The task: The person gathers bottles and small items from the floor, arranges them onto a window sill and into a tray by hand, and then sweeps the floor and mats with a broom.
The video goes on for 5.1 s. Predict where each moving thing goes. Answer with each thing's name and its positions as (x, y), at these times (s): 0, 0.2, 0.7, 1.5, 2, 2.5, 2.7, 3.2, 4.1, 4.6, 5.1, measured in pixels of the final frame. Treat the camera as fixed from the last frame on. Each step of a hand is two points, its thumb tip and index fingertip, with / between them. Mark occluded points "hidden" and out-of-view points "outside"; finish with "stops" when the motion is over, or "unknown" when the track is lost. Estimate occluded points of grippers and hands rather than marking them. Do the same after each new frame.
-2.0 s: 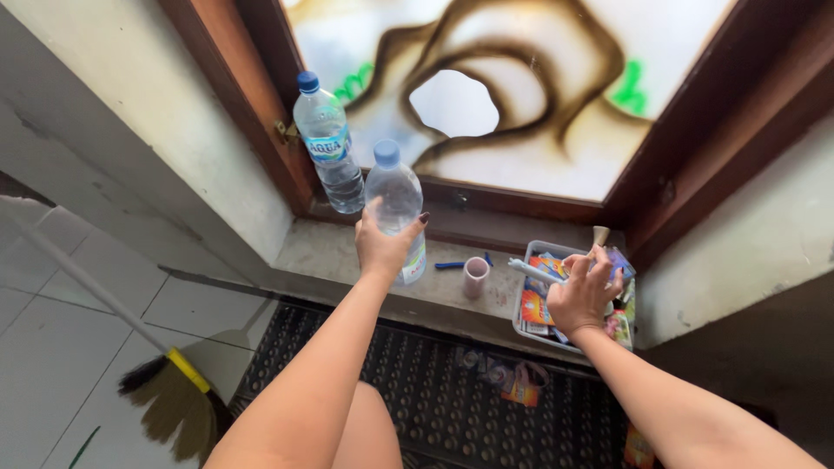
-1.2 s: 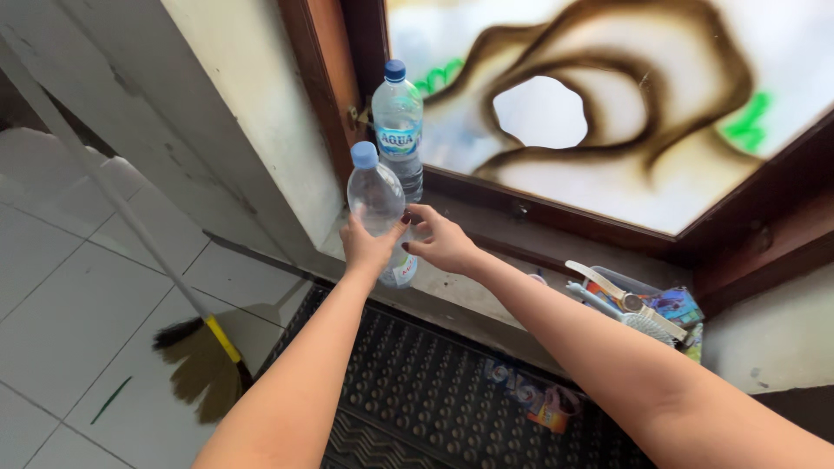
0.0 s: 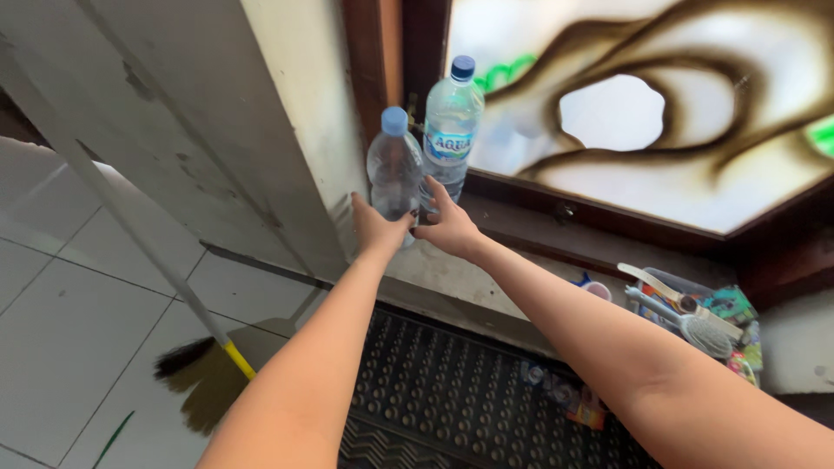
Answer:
blue disposable razor: (581, 280) (581, 280) (577, 283) (579, 289) (708, 320) (722, 345) (737, 351) (698, 280) (705, 281) (702, 269) (705, 264)
pink hair roller: (597, 292) (597, 292) (594, 298) (780, 346) (793, 339) (793, 339) (793, 339) (789, 333) (800, 314) (789, 304) (770, 305)
plastic tray of cards and small items: (697, 326) (697, 326) (697, 326) (697, 326) (697, 326) (700, 334) (705, 334) (707, 342) stops
left hand: (412, 215)/(352, 193) (411, 235)/(355, 240) (558, 304)/(551, 275) (537, 303)/(534, 282) (647, 319)/(649, 312) (669, 350)/(669, 336) (678, 343)/(680, 335) (647, 298)/(642, 294) (641, 276)/(645, 272) (637, 259)/(645, 256) (635, 249)/(650, 244)
right hand: (414, 236)/(432, 177) (455, 233)/(465, 186) (606, 310)/(604, 295) (751, 365)/(794, 354) (716, 378)/(773, 382) (738, 383)/(752, 370) (743, 387)/(753, 368) (751, 346)/(789, 334) (825, 326)/(799, 307) (809, 320)/(792, 294) (780, 318)/(769, 296)

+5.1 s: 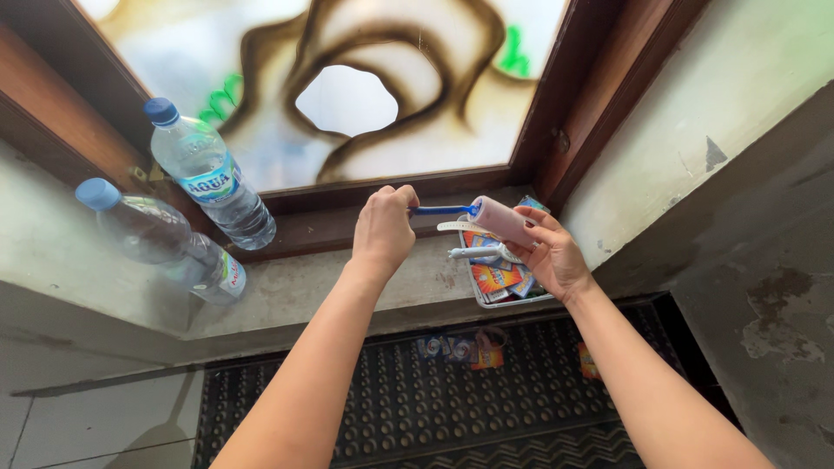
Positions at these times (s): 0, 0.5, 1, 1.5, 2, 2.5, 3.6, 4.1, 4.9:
blue disposable razor: (443, 210) (443, 204) (447, 195) (445, 204) (436, 214) (451, 186) (473, 227) stops
pink hair roller: (503, 221) (504, 220) (506, 218) (490, 218) (483, 216) (498, 186) (525, 221) stops
left hand: (402, 216)/(412, 207) (396, 204)/(411, 195) (414, 190)/(420, 183) (436, 206)/(428, 188) (415, 219)/(411, 224) (409, 258)/(397, 250) (472, 341)/(469, 327) (483, 378)/(472, 353) (441, 364)/(409, 335)
right hand: (529, 224)/(519, 209) (528, 227)/(519, 208) (529, 221)/(516, 205) (513, 226)/(506, 214) (497, 221)/(498, 214) (509, 194)/(513, 185) (617, 373)/(612, 368) (611, 393)/(617, 379) (577, 370)/(576, 361)

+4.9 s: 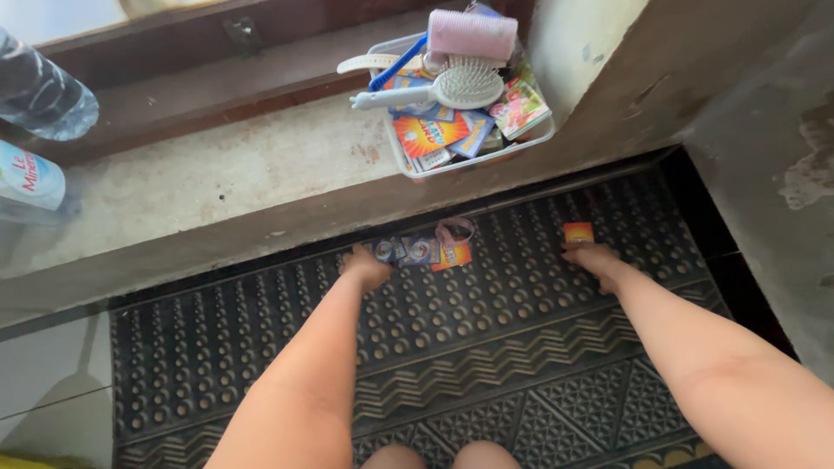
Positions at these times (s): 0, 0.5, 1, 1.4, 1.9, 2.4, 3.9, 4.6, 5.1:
orange trading card: (579, 236) (519, 223) (471, 228) hidden hidden hidden hidden hidden hidden
bunch of blue and orange cards with hair ties: (427, 248) (427, 248) (436, 250) (421, 251) (457, 260) (448, 107) (465, 119) hidden hidden
left hand: (393, 269)/(353, 240) (401, 263)/(358, 244) (419, 261)/(396, 239) (431, 272)/(417, 254) (429, 255)/(425, 255) (403, 134)/(380, 126) outside outside outside
right hand: (564, 256)/(563, 246) (526, 237)/(541, 214) (454, 231)/(473, 218) (425, 251)/(426, 233) (459, 253)/(451, 231) (461, 95)/(476, 57) outside outside outside

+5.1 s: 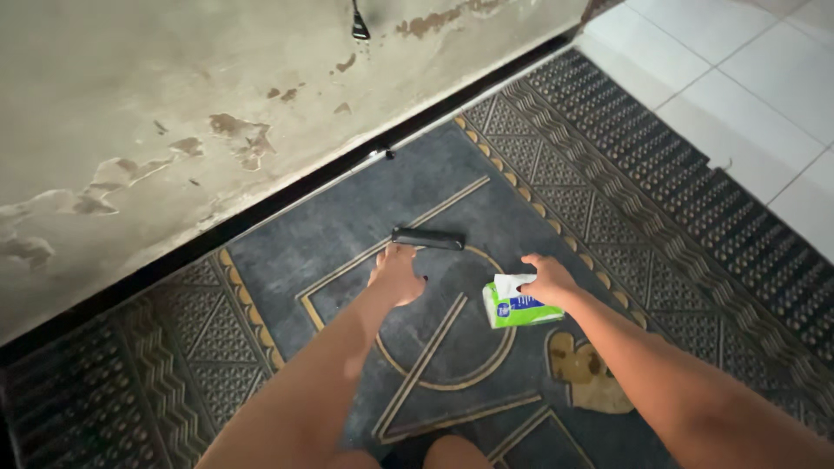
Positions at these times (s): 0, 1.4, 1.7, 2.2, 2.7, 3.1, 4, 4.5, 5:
green tissue pack: (521, 301) (303, 213) (320, 229) (346, 214) (347, 214) (342, 221) outside outside outside
black remote control: (427, 238) (427, 238) (427, 238) (427, 238) (427, 238) (414, 240) (188, 414) outside outside
small black clip: (388, 154) (388, 154) (388, 154) (388, 154) (384, 171) hidden hidden hidden hidden
left hand: (423, 280)/(411, 252) (287, 230)/(269, 224) (302, 249)/(295, 249) (332, 233)/(327, 231) (334, 230)/(329, 229) (332, 240)/(326, 238) outside outside outside
right hand: (521, 288)/(524, 257) (312, 183)/(309, 189) (358, 179)/(360, 180) (383, 179)/(382, 160) (385, 177)/(383, 170) (402, 244)/(406, 226) (136, 426)/(141, 414) outside outside

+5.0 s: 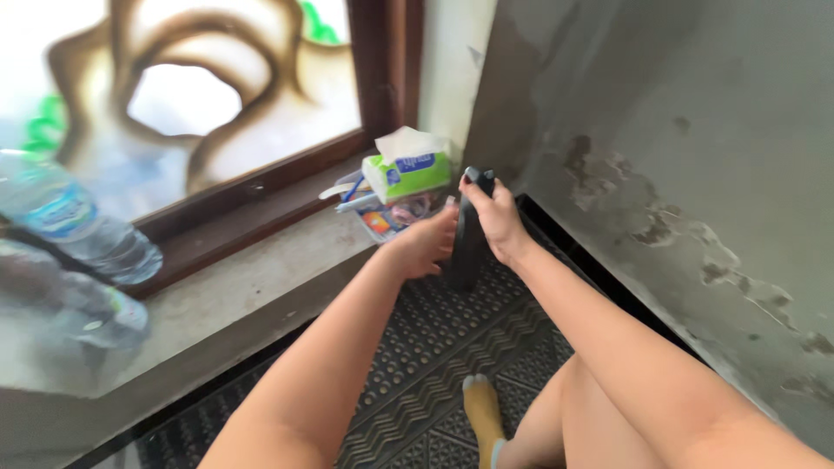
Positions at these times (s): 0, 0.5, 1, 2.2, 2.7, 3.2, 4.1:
black remote control: (469, 232) (345, 223) (336, 188) hidden hidden hidden hidden
left hand: (456, 209)/(471, 233) (351, 258)/(335, 241) (346, 226)/(319, 203) (254, 138)/(250, 150) outside unknown
right hand: (462, 185)/(461, 187) (356, 203)/(361, 222) (333, 187)/(336, 190) (302, 140)/(299, 149) outside outside outside

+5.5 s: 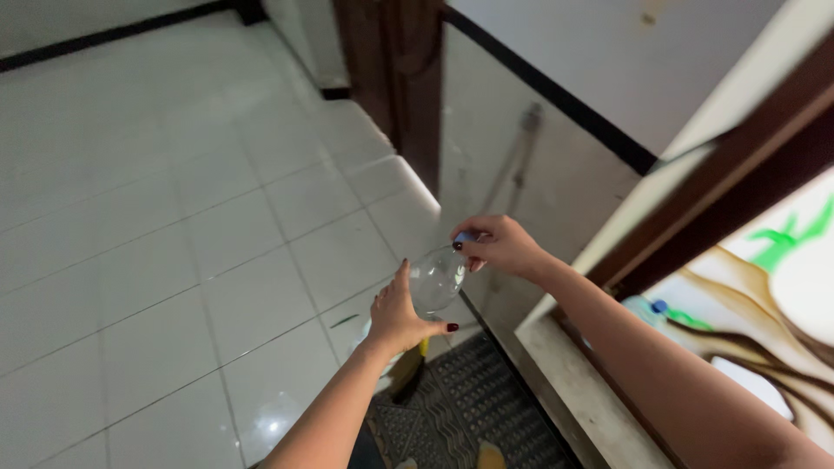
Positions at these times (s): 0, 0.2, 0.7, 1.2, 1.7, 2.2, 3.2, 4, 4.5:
clear Le Minerale bottle with light blue cap: (427, 289) (342, 309) (311, 359) (328, 371) (254, 451) outside outside outside outside
broom with yellow head and grey handle: (437, 319) (437, 319) (448, 277) (446, 274) (322, 304) outside outside outside outside
left hand: (451, 332)/(402, 266) (373, 322)/(337, 270) (319, 341)/(267, 330) (337, 340)/(284, 342) (235, 438)/(188, 447) outside outside outside outside
right hand: (464, 248)/(454, 241) (399, 235)/(392, 233) (460, 257)/(451, 240) (466, 242)/(458, 242) (348, 287)/(344, 283) outside outside outside outside

